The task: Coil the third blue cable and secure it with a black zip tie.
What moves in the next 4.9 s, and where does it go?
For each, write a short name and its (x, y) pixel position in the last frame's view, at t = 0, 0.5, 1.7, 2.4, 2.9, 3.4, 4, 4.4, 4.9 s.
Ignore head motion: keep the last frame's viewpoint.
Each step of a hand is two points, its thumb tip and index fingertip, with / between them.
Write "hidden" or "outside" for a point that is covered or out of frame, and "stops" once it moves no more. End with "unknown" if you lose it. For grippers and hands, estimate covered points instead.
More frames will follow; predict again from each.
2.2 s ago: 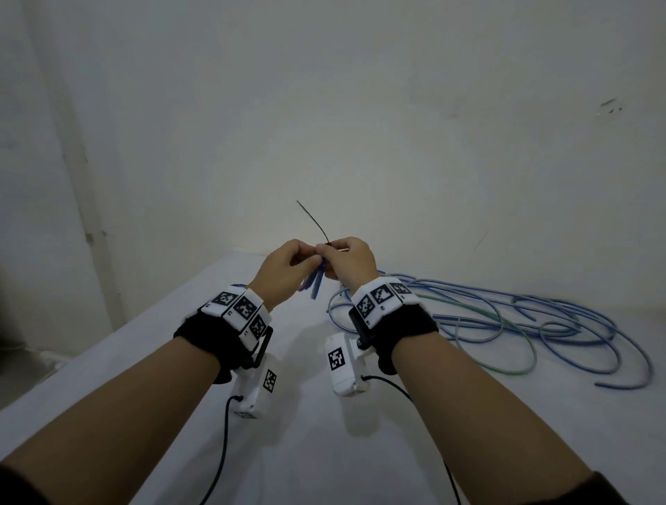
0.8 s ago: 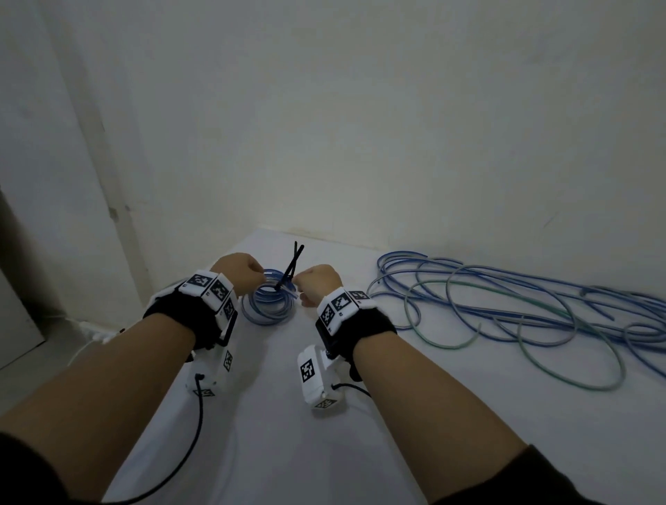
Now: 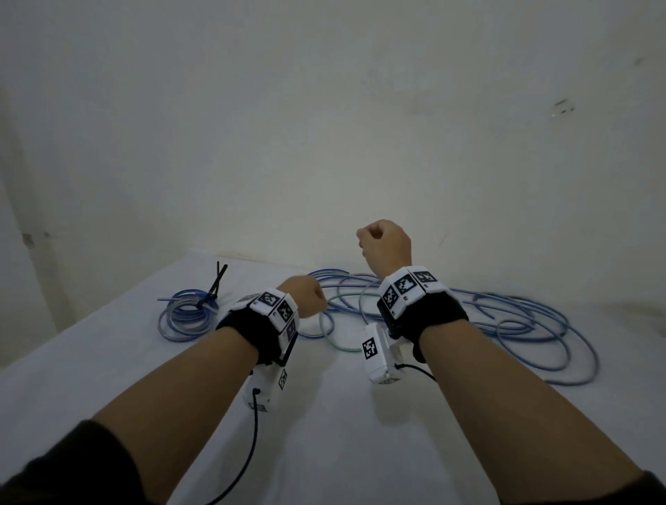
long blue cable: hidden hidden (382, 216) (301, 268) (318, 230) (321, 222) (321, 234) (325, 227) (340, 215)
left hand: (326, 303)/(320, 306) (367, 312)/(359, 298) (365, 219)/(372, 233) (300, 218)/(310, 209) (291, 234)/(298, 255) (296, 207)/(301, 216) (287, 221)/(292, 238) (299, 222)/(296, 230) (287, 206)/(295, 217)
right hand: (362, 228)/(361, 235) (408, 238)/(407, 244) (392, 219)/(388, 220) (305, 263)/(300, 266) (334, 229)/(325, 228) (337, 234)/(332, 232) (342, 248)/(340, 246) (345, 245)/(344, 246) (369, 256)/(369, 258)

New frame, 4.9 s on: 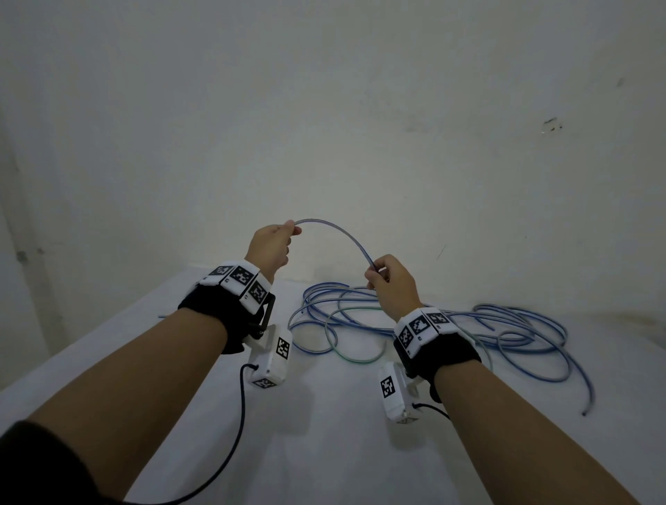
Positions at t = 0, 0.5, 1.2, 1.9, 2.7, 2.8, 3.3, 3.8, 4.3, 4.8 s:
long blue cable: (342, 230) (341, 237) (346, 232) (356, 236) (340, 271) (347, 265) (333, 262) (301, 261) (283, 228) (275, 230)
left hand: (290, 222)/(299, 233) (289, 231)/(296, 248) (293, 228)/(292, 239) (284, 219)/(296, 233) (335, 229)/(330, 229) (342, 244)/(338, 246) (324, 251)/(318, 274) (287, 251)/(275, 270) (245, 215)/(251, 233) (238, 225)/(245, 232)
right hand: (372, 271)/(372, 272) (372, 270)/(372, 275) (379, 273)/(389, 273) (409, 260)/(422, 261) (360, 271)/(361, 287) (361, 258)/(360, 277) (342, 253)/(346, 259) (319, 250)/(330, 259) (330, 243)/(336, 254) (330, 270)/(337, 278)

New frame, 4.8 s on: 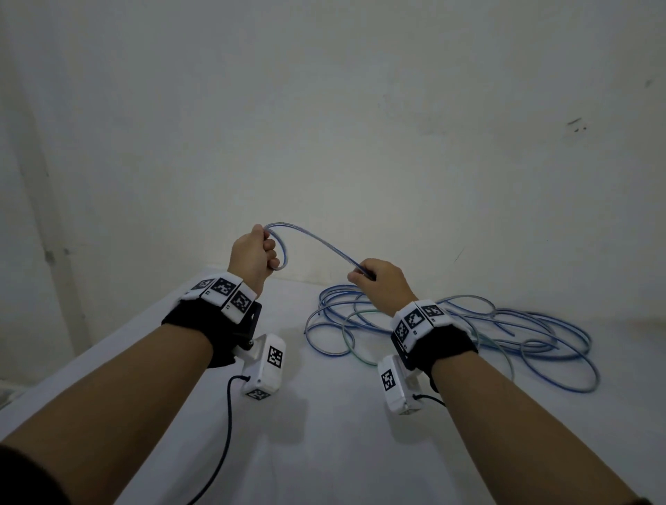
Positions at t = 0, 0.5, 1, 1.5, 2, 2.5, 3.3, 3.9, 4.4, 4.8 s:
long blue cable: (297, 233) (298, 250) (323, 258) (337, 282) (331, 274) (328, 288) (333, 270) (331, 277) (329, 281) (325, 275)
left hand: (260, 229)/(268, 235) (268, 245)/(274, 249) (331, 251)/(331, 261) (332, 272)/(327, 298) (321, 246)/(315, 273) (323, 261)/(339, 282) (327, 236)/(333, 269) (324, 243)/(329, 260) (322, 249)/(328, 258) (322, 241)/(327, 249)
right hand: (350, 273)/(357, 281) (351, 302)/(349, 306) (347, 298)/(342, 310) (343, 277)/(350, 278) (361, 261)/(355, 266) (369, 259)/(363, 272) (373, 264)/(366, 266) (377, 268)/(372, 270) (379, 275)/(379, 276) (418, 281)/(413, 277)

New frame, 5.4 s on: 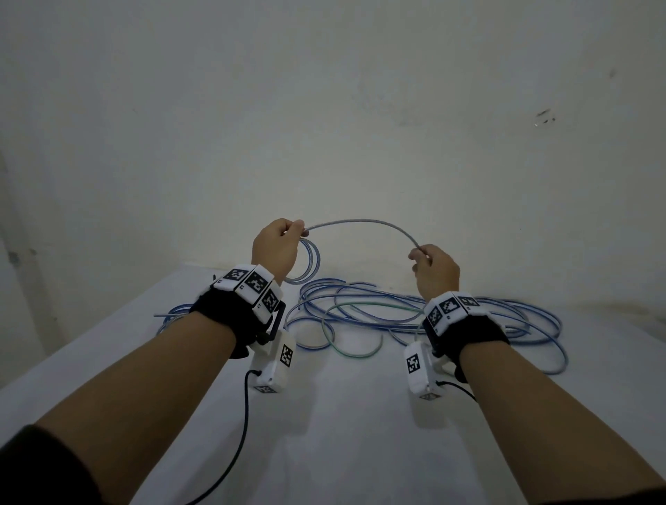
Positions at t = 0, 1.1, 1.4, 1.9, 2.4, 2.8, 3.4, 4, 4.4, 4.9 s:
long blue cable: (305, 256) (291, 245) (306, 254) (287, 250) (305, 258) (305, 273) (314, 248) (340, 288) (307, 300) (315, 272)
left hand: (298, 219)/(308, 233) (278, 210)/(290, 228) (298, 222)/(312, 234) (272, 219)/(284, 231) (295, 225)/(308, 239) (303, 239)/(312, 256) (299, 223)/(308, 217) (339, 270)/(343, 279) (321, 262)/(324, 276) (306, 231)/(315, 245)
right hand: (417, 252)/(411, 257) (374, 262)/(381, 272) (403, 255)/(397, 259) (388, 273)/(386, 286) (389, 272)/(384, 277) (406, 272)/(400, 271) (357, 299)/(348, 295) (340, 291)/(344, 286) (345, 263)/(349, 273) (318, 268)/(319, 272)

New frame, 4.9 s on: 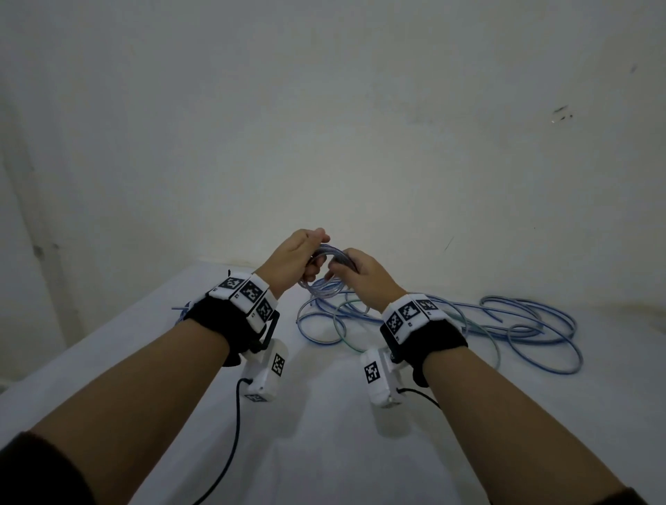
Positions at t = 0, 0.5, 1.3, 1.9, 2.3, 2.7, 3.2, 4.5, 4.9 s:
long blue cable: (329, 268) (332, 290) (339, 268) (291, 242) (296, 236) (317, 248) (313, 254) (311, 280) (308, 275)
left hand: (320, 227)/(329, 241) (336, 263)/(332, 281) (332, 235)/(339, 255) (269, 222)/(287, 232) (285, 225)/(298, 233) (308, 233)/(320, 248) (308, 243)/(314, 252) (305, 245)/(309, 263) (309, 233)/(306, 254)
right hand: (332, 264)/(332, 268) (340, 277)/(342, 281) (347, 259)/(348, 265) (353, 277)/(345, 276) (336, 300)/(334, 281) (332, 271)/(326, 273) (321, 265)/(319, 277) (317, 244)/(315, 262) (314, 235)/(307, 247)

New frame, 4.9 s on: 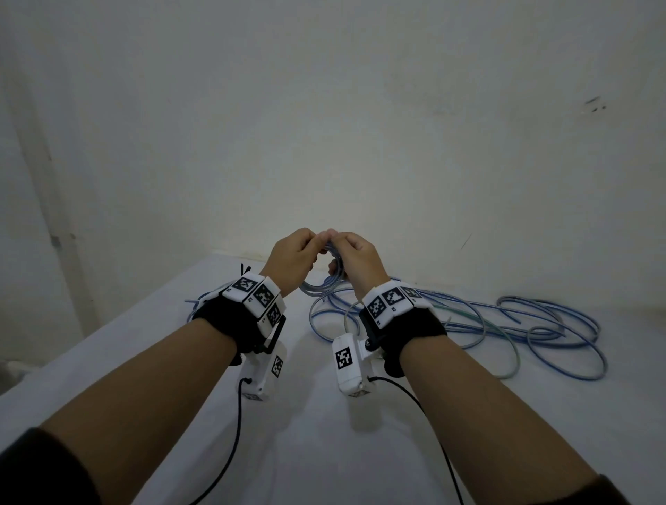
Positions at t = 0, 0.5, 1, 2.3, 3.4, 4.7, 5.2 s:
long blue cable: (324, 271) (326, 260) (324, 269) (417, 254) (367, 259) (354, 275) (357, 264)
left hand: (325, 228)/(322, 250) (320, 218)/(318, 227) (316, 228)/(315, 233) (419, 211)/(422, 243) (361, 219)/(365, 240) (350, 238)/(354, 264) (355, 228)/(352, 245)
right hand: (330, 231)/(323, 242) (334, 228)/(331, 239) (338, 239)/(333, 247) (443, 206)/(439, 217) (379, 232)/(367, 244) (369, 240)/(360, 259) (369, 224)/(353, 247)

